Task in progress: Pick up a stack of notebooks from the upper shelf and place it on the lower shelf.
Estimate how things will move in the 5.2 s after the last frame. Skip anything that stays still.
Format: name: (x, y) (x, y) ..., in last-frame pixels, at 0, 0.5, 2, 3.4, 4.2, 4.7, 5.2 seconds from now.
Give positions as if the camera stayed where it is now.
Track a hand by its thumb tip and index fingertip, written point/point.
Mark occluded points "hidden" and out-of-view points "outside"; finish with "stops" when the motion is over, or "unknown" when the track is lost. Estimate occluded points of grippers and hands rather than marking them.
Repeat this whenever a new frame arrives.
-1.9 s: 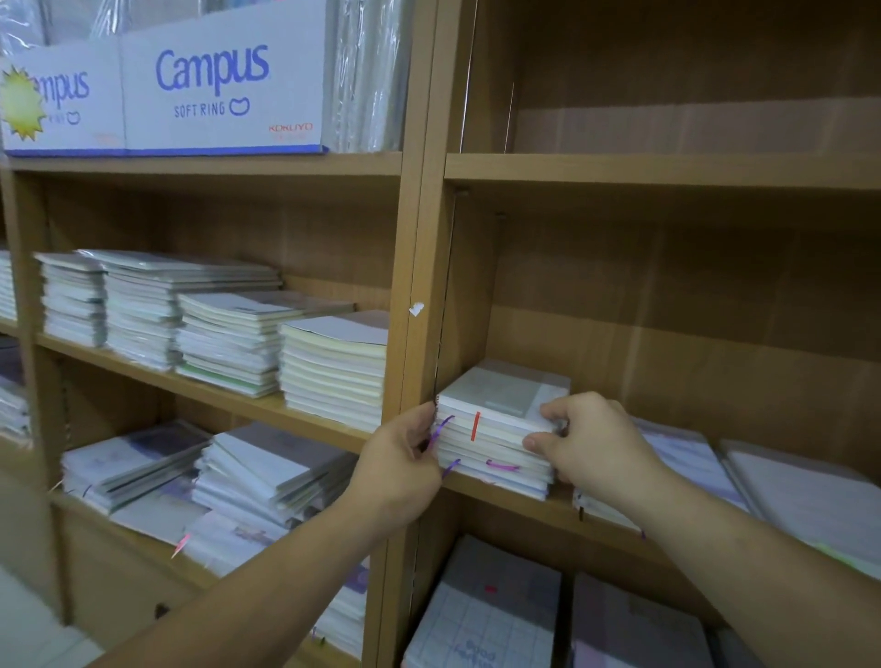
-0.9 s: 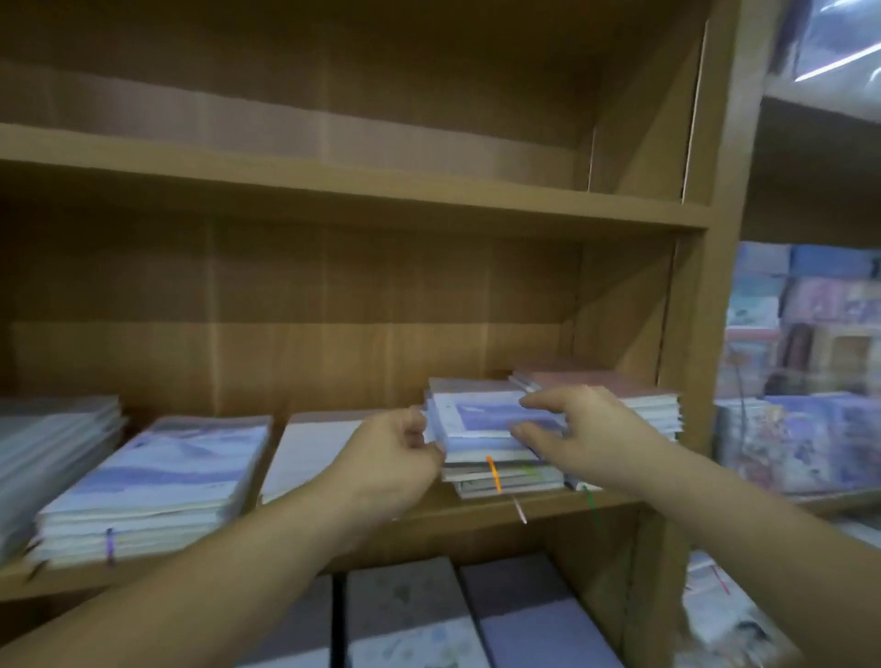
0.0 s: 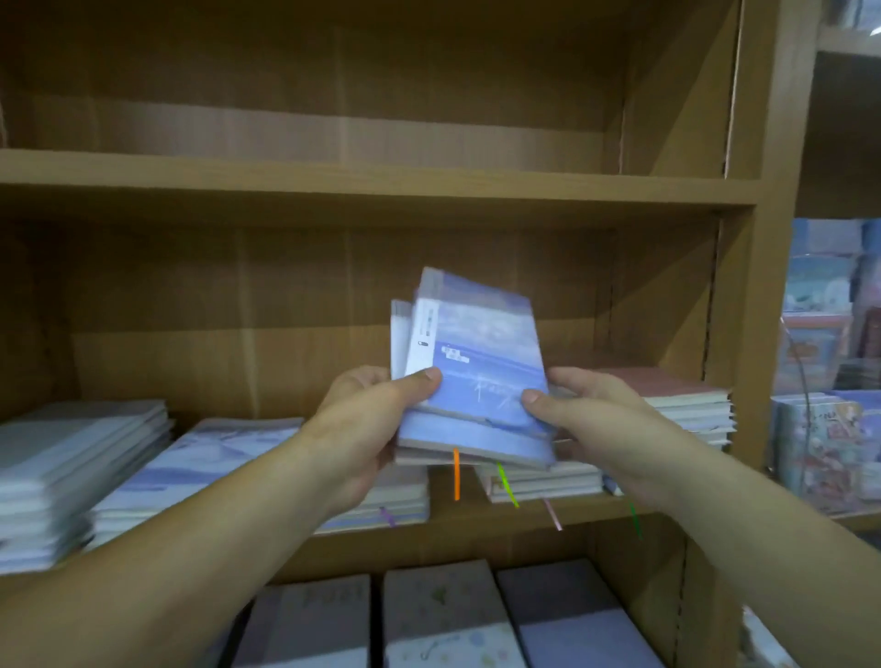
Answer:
bunch of notebooks with blue sea-and-sky cover: (471, 366) (362, 360) (178, 427) (177, 455) (190, 452) stops
left hand: (440, 378)/(428, 387) (317, 420)/(306, 391) (105, 413)/(121, 429) (104, 537)/(111, 501) (106, 531)/(115, 485) (58, 559)/(71, 519) (435, 529)/(432, 488)
right hand: (519, 395)/(521, 378) (401, 414)/(409, 348) (239, 422)/(245, 436) (194, 534)/(250, 442) (216, 524)/(259, 434) (223, 494)/(237, 459) (470, 458)/(479, 438)

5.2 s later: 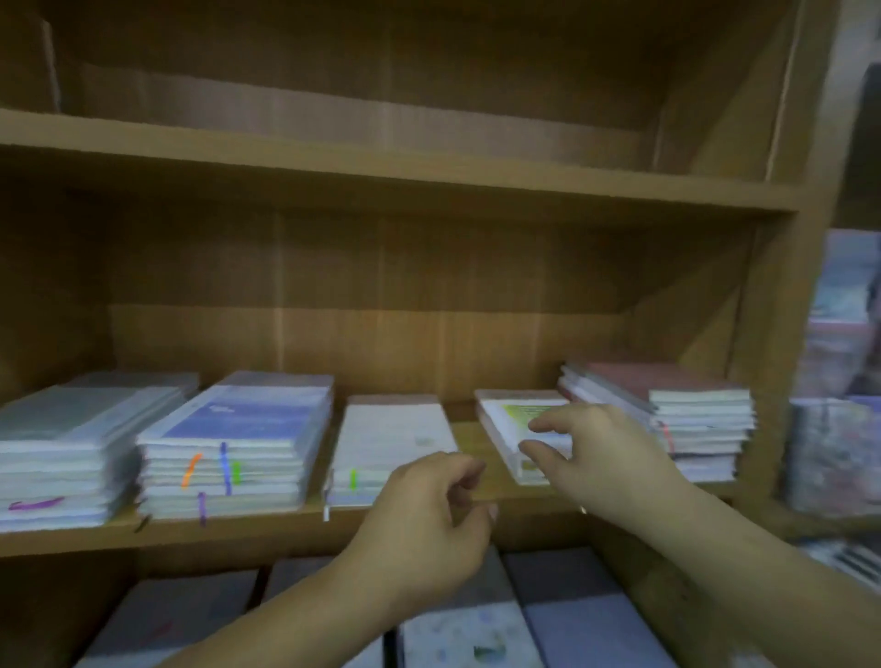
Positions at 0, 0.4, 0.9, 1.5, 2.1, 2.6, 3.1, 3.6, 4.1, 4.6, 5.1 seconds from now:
stack of notebooks with white and green grid cover: (523, 430) (555, 430) (546, 442) (554, 472) (553, 383) (557, 400) (568, 411) (556, 460) (548, 459) (536, 439) (528, 416)
left hand: (497, 503)/(488, 467) (577, 494)/(568, 455) (551, 443)/(546, 477) (565, 504)/(551, 500) (527, 446)/(507, 367) (522, 451)/(486, 372) (543, 464)/(516, 391) (516, 444)/(524, 476) (539, 542)/(515, 486) (519, 491)/(504, 443) (511, 525)/(490, 477)
right hand: (522, 441)/(528, 423) (571, 494)/(584, 457) (611, 478)/(580, 453) (616, 478)/(621, 460) (591, 445)/(596, 366) (576, 471)/(590, 403) (603, 478)/(602, 419) (620, 452)/(612, 461) (580, 521)/(591, 447) (560, 487)/(577, 426) (635, 484)/(641, 462)

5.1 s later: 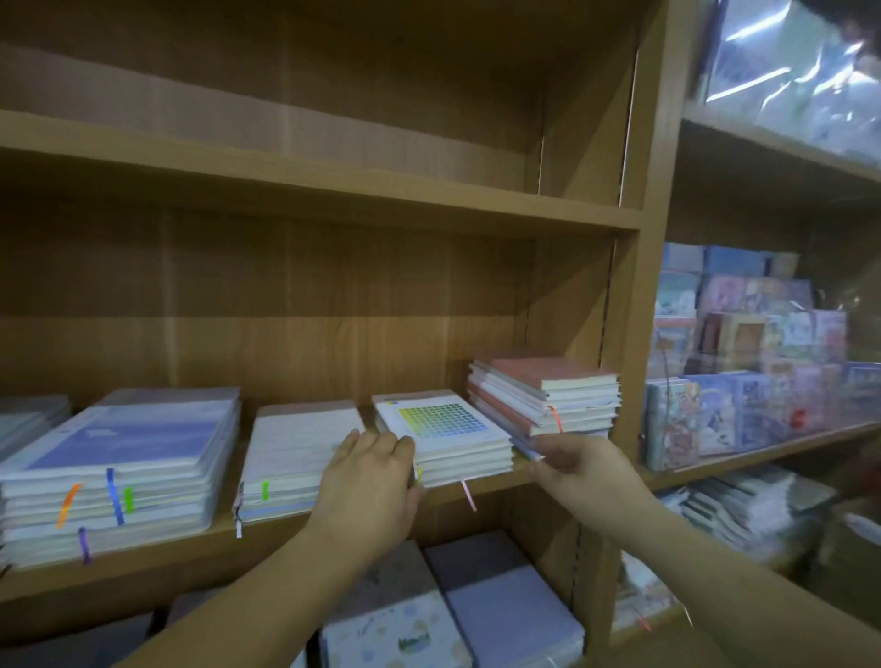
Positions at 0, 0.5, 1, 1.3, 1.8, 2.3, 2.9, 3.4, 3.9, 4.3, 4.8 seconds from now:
bunch of notebooks with pink cover: (546, 379) (546, 379) (568, 364) (566, 365) (568, 367) (563, 371) (509, 318) (451, 355) (457, 341) (344, 388) (319, 413)
left hand: (421, 516)/(401, 473) (530, 388)/(519, 408) (528, 373)/(532, 385) (544, 376)/(543, 379) (545, 380)/(544, 384) (553, 374)/(546, 385) (465, 363)/(452, 347) (416, 406)/(402, 367) (405, 405)/(399, 355) (286, 402)/(290, 419) (254, 402)/(251, 426)
right hand: (525, 462)/(530, 442) (600, 392)/(602, 369) (587, 369)/(576, 373) (578, 377)/(574, 375) (601, 380)/(590, 369) (609, 368)/(599, 382) (530, 371)/(529, 343) (475, 401)/(482, 354) (481, 406)/(479, 356) (389, 389)/(390, 383) (366, 395)/(359, 414)

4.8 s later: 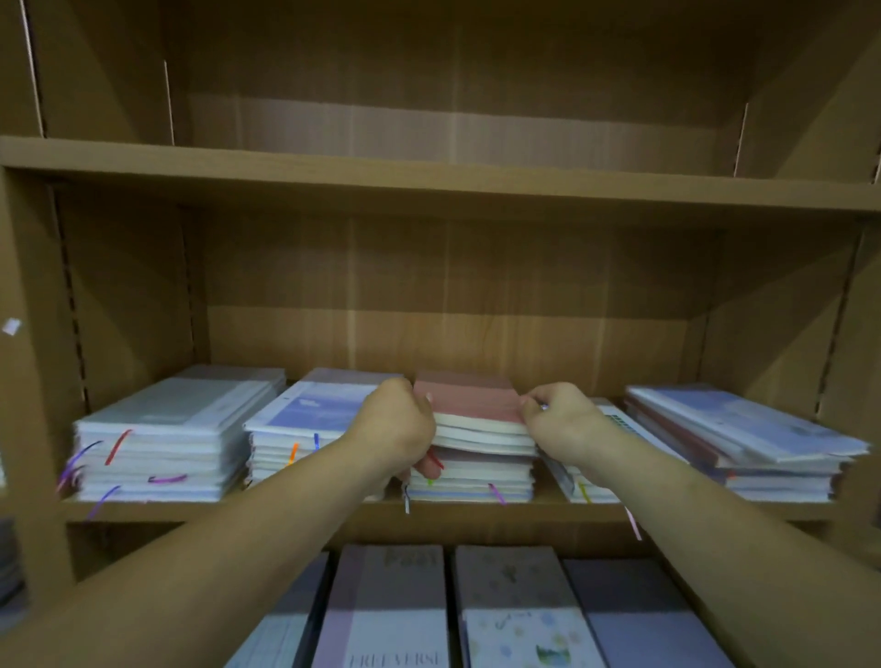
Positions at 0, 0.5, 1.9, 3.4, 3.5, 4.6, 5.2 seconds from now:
bunch of notebooks with pink cover: (471, 410) (472, 417) (450, 414) stops
bunch of notebooks with blue cloud-and-house cover: (743, 426) (743, 426) (753, 423) (661, 360) (643, 358) (623, 413) (612, 422)
left hand: (422, 395)/(417, 416) (420, 450)/(407, 448) (739, 417)/(722, 446) (620, 392)/(597, 355) (604, 390)/(575, 363) (577, 400)/(567, 408) (575, 434)/(567, 440)
right hand: (521, 399)/(513, 417) (501, 476)/(507, 427) (806, 449)/(787, 432) (702, 384)/(714, 340) (684, 381)/(693, 337) (690, 400)/(680, 421) (658, 398)/(673, 423)

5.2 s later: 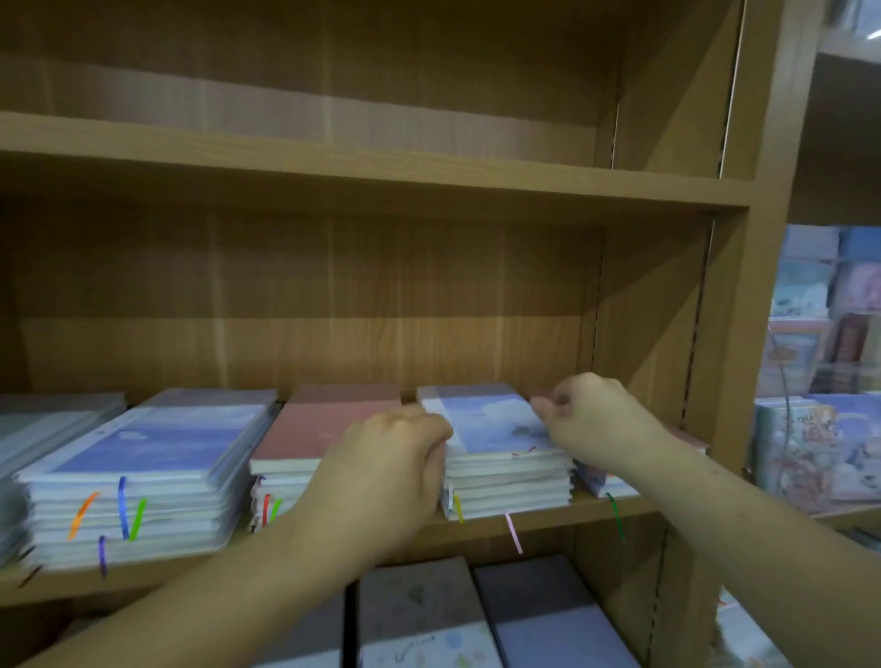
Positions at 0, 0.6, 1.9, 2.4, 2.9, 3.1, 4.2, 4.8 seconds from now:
bunch of notebooks with blue cloud-and-house cover: (489, 428) (489, 431) (530, 431) stops
stack of notebooks with pink cover and green ribbon: (644, 464) (644, 464) (643, 444) (647, 447) (638, 446) (636, 445) (627, 441) (618, 441)
left hand: (439, 448)/(435, 454) (468, 462)/(442, 465) (675, 525)/(614, 428) (631, 531)/(643, 485) (624, 537)/(620, 479) (624, 548)/(623, 481) (628, 527)/(577, 451) (607, 553)/(593, 477)
right hand: (537, 398)/(553, 423) (525, 469)/(542, 422) (710, 482)/(713, 458) (713, 483)/(702, 481) (685, 488)/(684, 501) (677, 498)/(671, 502) (669, 491)/(676, 463) (660, 470)/(664, 482)

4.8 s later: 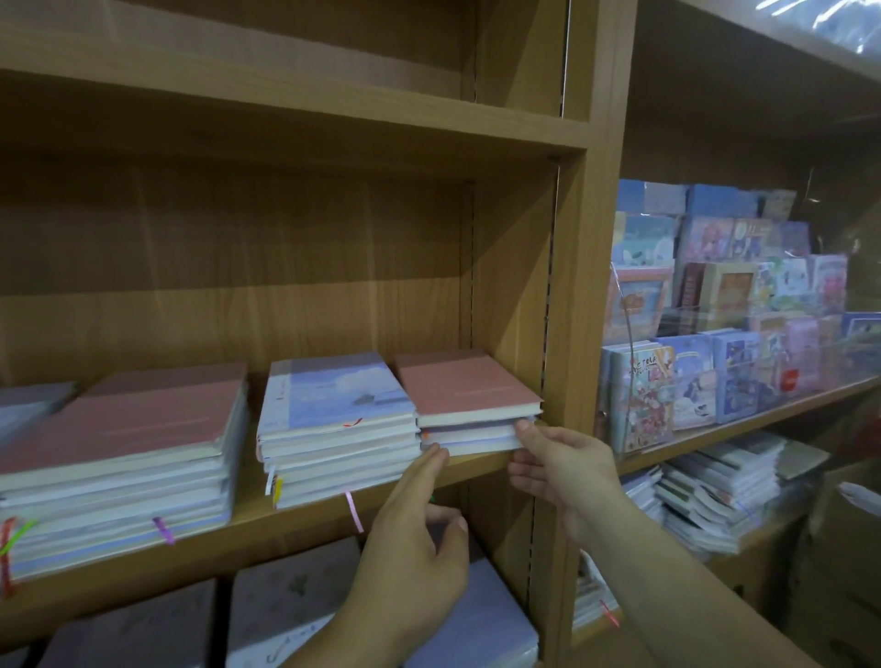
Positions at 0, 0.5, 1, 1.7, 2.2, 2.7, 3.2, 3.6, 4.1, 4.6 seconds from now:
stack of notebooks with pink cover and green ribbon: (468, 398) (494, 415) (526, 453) (530, 355) (492, 370) (496, 367) (510, 346) (497, 409) (494, 412) (474, 400)
left hand: (459, 513)/(446, 438) (432, 485)/(442, 475) (489, 464)/(478, 505) (502, 380)/(467, 356) (457, 391)/(416, 366) (449, 421)/(428, 387) (477, 351)/(479, 347) (454, 394)/(467, 419) (490, 483)/(457, 405) (478, 455)/(445, 390)
right hand: (517, 422)/(524, 433) (571, 454)/(566, 454) (573, 462)/(551, 463) (547, 387)/(549, 336) (517, 409)/(523, 354) (514, 421)/(527, 354) (563, 392)/(546, 375) (556, 405)/(568, 408) (548, 486)/(556, 438) (513, 449)/(545, 393)

